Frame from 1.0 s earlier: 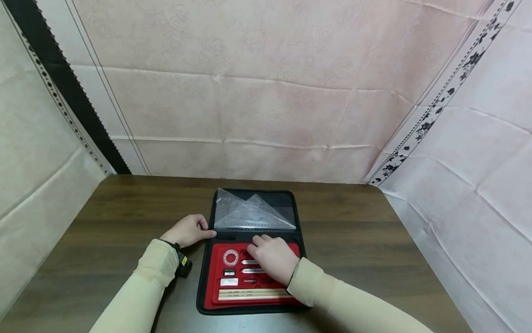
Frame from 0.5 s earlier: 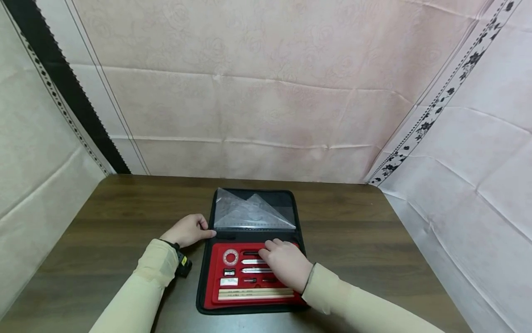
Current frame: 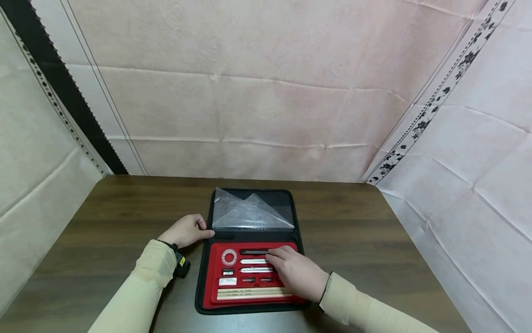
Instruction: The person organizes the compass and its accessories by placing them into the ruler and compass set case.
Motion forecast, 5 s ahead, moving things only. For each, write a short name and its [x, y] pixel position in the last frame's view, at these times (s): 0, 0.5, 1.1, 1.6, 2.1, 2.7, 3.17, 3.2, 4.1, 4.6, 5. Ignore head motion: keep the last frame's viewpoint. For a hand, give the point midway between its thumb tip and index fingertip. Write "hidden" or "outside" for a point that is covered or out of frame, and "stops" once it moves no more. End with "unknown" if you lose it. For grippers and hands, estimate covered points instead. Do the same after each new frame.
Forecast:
black zippered drafting set case: [251, 251] [251, 251] [251, 251] [251, 251] [251, 251] [251, 251] [253, 251] [254, 251] [252, 250] [253, 251] [254, 240]
left hand: [206, 232] [206, 232] [206, 232] [207, 232] [207, 233] [206, 233] [208, 218] [208, 218] [210, 222] [209, 222] [206, 210]
right hand: [267, 267] [268, 266] [267, 266] [269, 262] [269, 262] [295, 218] [294, 215] [293, 215] [295, 223] [294, 220] [296, 211]

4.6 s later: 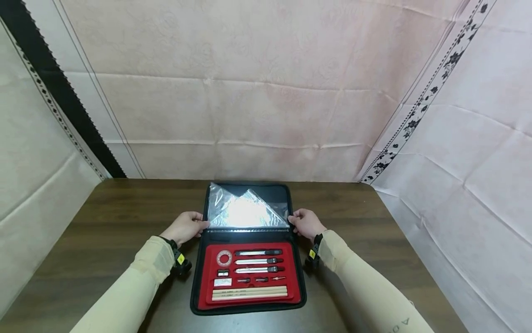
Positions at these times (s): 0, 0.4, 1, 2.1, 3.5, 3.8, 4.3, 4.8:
black zippered drafting set case: [249, 250] [249, 239] [250, 243] [250, 243] [252, 260] stops
left hand: [205, 222] [202, 211] [198, 208] [205, 196] [210, 245] stops
right hand: [288, 219] [291, 211] [294, 215] [293, 215] [291, 226] [290, 225] [290, 228] [293, 230]

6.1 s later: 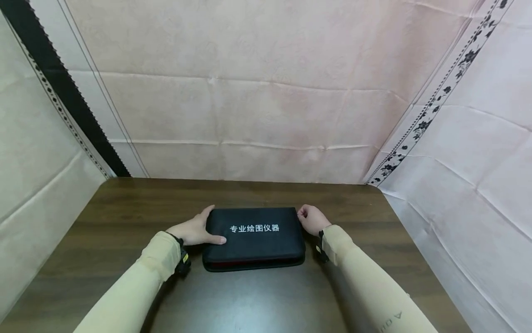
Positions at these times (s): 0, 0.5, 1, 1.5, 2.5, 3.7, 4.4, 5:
left hand: [218, 221] [219, 223] [219, 222] [220, 223] [220, 223] [217, 233] [219, 222] [220, 221]
right hand: [297, 217] [298, 219] [299, 224] [300, 224] [304, 243] [305, 260] [303, 252] [295, 257]

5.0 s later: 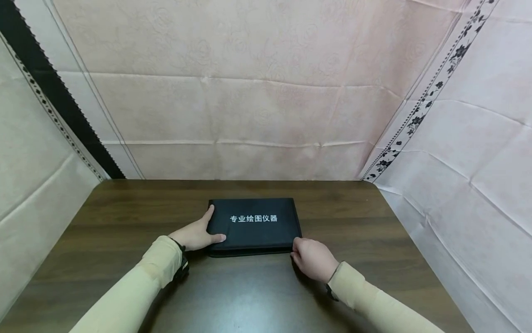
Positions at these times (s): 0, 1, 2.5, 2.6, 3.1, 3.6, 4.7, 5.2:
left hand: [217, 220] [216, 221] [214, 223] [214, 225] [225, 237] [224, 237] [210, 241] [207, 247]
right hand: [292, 255] [257, 258] [278, 210] stops

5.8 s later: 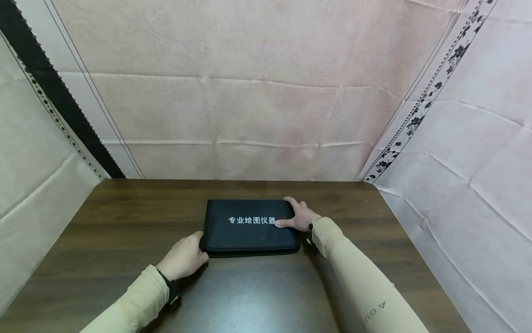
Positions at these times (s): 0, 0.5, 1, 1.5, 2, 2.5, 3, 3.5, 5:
left hand: [201, 245] [198, 249] [192, 249] [196, 254] [201, 249] [198, 248] [196, 255] [197, 257] [204, 261]

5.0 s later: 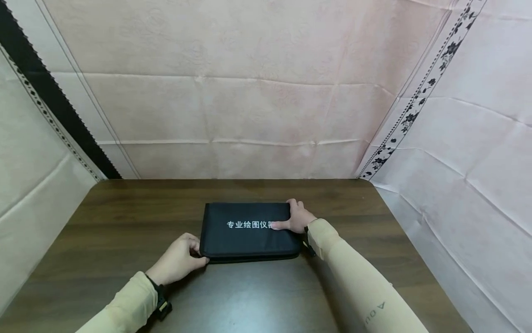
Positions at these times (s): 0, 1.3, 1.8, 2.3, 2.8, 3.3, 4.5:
right hand: [278, 212] [277, 212] [271, 217] [269, 231] [269, 238] unknown

